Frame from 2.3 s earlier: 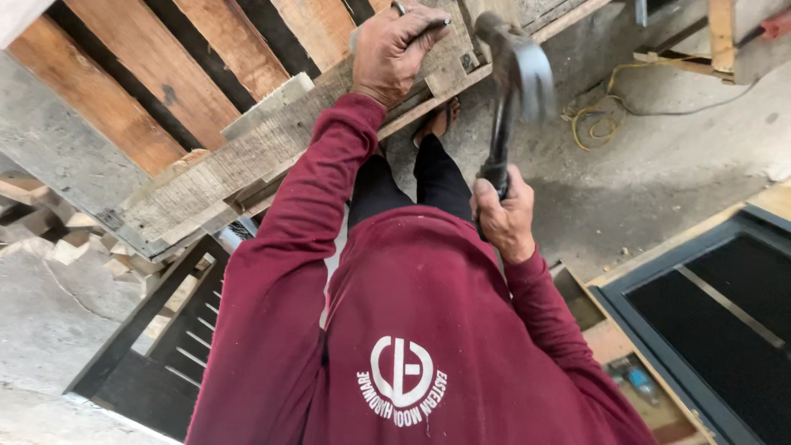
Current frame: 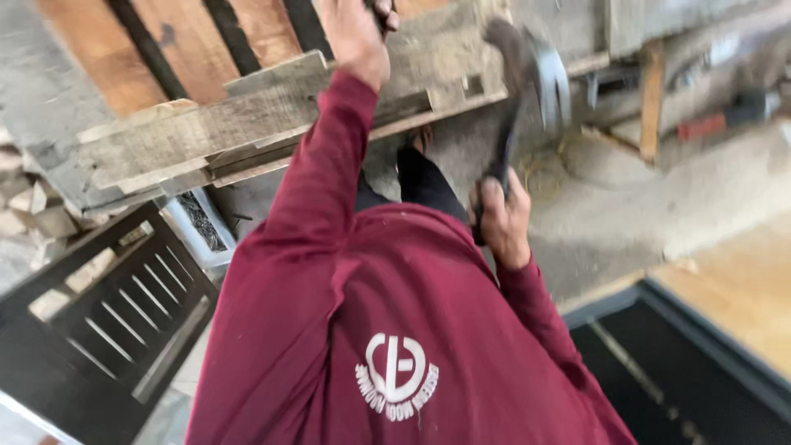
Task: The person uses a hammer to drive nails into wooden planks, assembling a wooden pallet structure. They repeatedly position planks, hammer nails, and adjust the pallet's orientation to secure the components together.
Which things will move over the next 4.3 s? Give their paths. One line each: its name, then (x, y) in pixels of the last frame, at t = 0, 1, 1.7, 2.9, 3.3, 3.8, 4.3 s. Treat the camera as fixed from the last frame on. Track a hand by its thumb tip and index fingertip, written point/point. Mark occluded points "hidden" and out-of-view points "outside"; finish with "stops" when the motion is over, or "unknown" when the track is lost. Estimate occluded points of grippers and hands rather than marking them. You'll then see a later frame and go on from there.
claw hammer with black grip: (506, 130) (467, 136) (460, 143) (460, 148) (465, 137) (485, 149) (545, 168)
handful of metal nails: hidden (385, 116) (370, 72) (378, 60) (408, 57) (400, 79) hidden
right hand: (488, 171)/(482, 176) (466, 171)/(467, 178) (456, 185)/(457, 191) (453, 191)/(454, 199) (458, 185)/(458, 191) (475, 206)/(470, 206) (513, 198)/(500, 203)

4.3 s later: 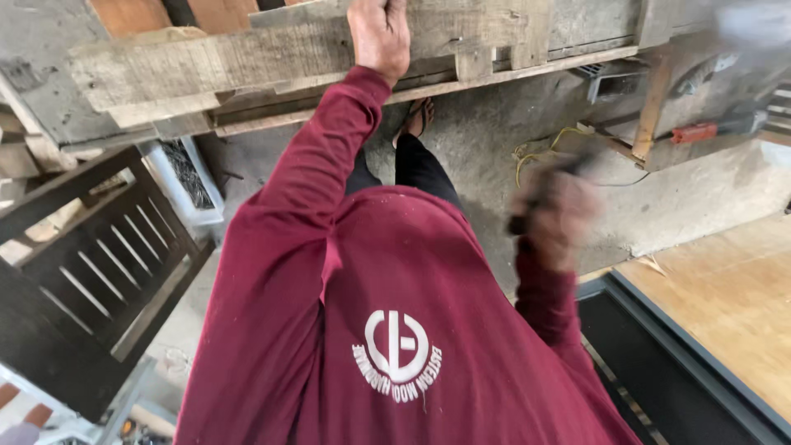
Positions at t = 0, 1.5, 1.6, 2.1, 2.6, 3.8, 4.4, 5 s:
claw hammer with black grip: (593, 155) (385, 56) (340, 31) outside outside (297, 122) (298, 135) (289, 118)
left hand: outside (215, 126)/(203, 128) (176, 131)/(174, 134) (163, 98)/(175, 117) (164, 104)/(182, 96) (163, 101)/(184, 104) (131, 168)/(135, 154) (81, 102)/(73, 103)
right hand: (555, 182)/(539, 187) (403, 100)/(408, 111) (368, 47)/(369, 78) outside/(315, 10) outside (328, 164)/(345, 147) (314, 178)/(323, 159) (312, 166)/(323, 151)

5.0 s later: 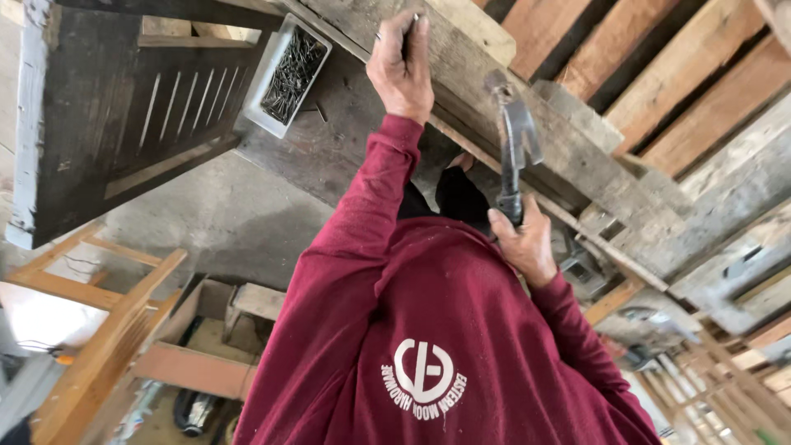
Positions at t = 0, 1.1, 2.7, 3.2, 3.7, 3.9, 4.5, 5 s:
claw hammer with black grip: (510, 167) (484, 108) (536, 137) (635, 107) (581, 143) (579, 130) outside outside
handful of metal nails: (409, 32) (428, 39) hidden hidden hidden hidden hidden hidden
left hand: (422, 27)/(416, 21) (441, 28)/(431, 18) (410, 38)/(409, 43) (403, 40)/(402, 52) unknown
right hand: (494, 212)/(507, 207) (481, 159)/(489, 166) (555, 161)/(520, 186) (657, 148)/(605, 175) (615, 159)/(582, 193) (599, 168)/(577, 192) (764, 204)/(664, 170) (778, 161)/(714, 138)

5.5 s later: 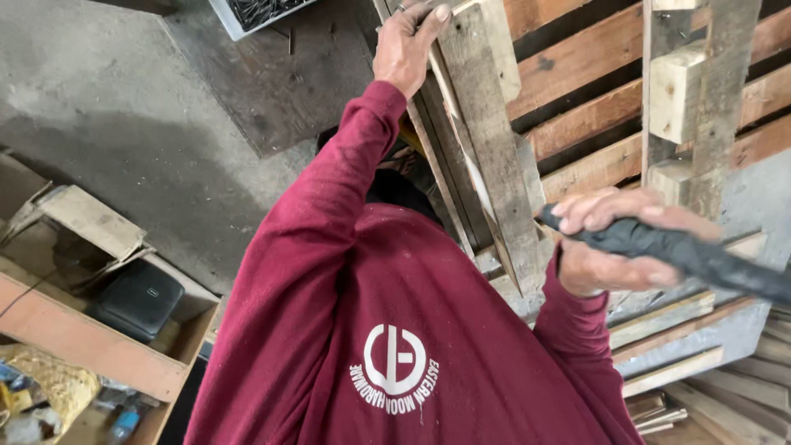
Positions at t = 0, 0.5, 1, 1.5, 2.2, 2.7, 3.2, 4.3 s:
claw hammer with black grip: (704, 260) (491, 145) (331, 110) (324, 103) (325, 108) (322, 106) (323, 104) (471, 214)
handful of metal nails: (418, 10) (393, 41) hidden hidden (231, 7) (237, 5) hidden (476, 117)
left hand: (440, 16)/(437, 18) (432, 49)/(425, 38) (271, 14)/(264, 4) (268, 9)/(261, 7) (223, 2)/(230, 2) outside/(234, 5) (261, 5)/(260, 15) (485, 119)/(491, 109)
right hand: (617, 249)/(603, 196) (458, 194)/(460, 179) (337, 141)/(350, 137) (334, 127)/(347, 120) (335, 131)/(348, 122) (332, 131)/(346, 123) (327, 130)/(336, 121) (437, 244)/(438, 244)

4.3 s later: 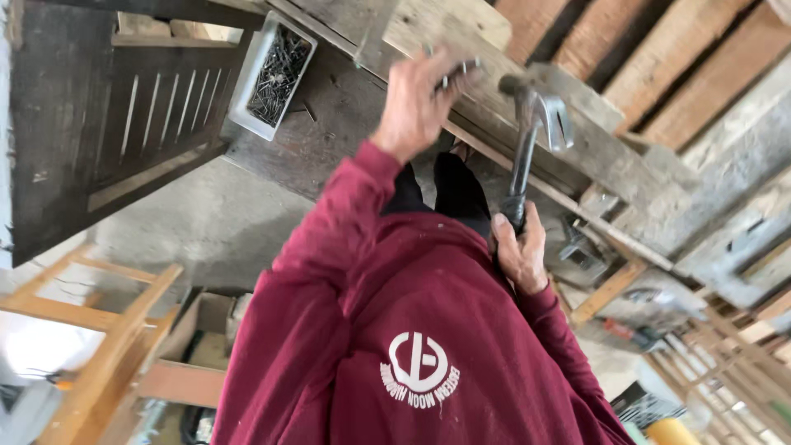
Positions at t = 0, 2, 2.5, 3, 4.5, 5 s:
claw hammer with black grip: (522, 167) (586, 228) (557, 164) (524, 163) outside outside
right hand: (499, 217)/(502, 215) (562, 269)/(550, 238) (531, 217)/(520, 214) (509, 220)/(506, 213) (741, 419)/(726, 403) (680, 326)/(654, 318)

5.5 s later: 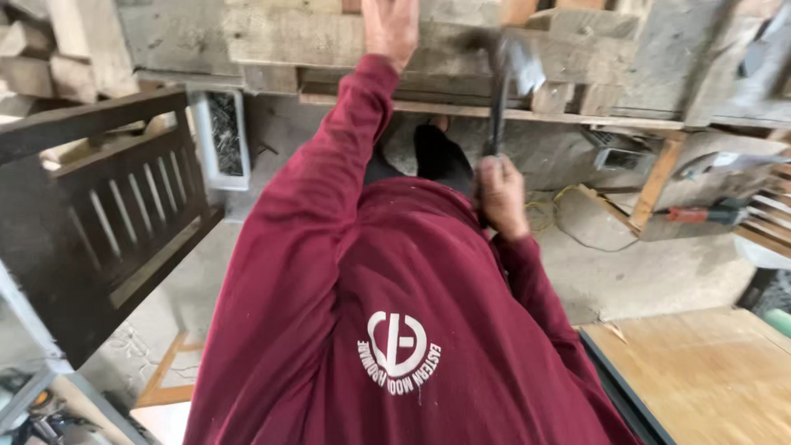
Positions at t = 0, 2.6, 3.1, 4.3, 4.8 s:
claw hammer with black grip: (497, 114) (476, 156) (356, 180) (294, 175) (294, 175)
right hand: (495, 162)/(487, 169) (452, 190)/(453, 195) (379, 198)/(389, 184) (531, 239)/(525, 240) (561, 89)/(555, 83)

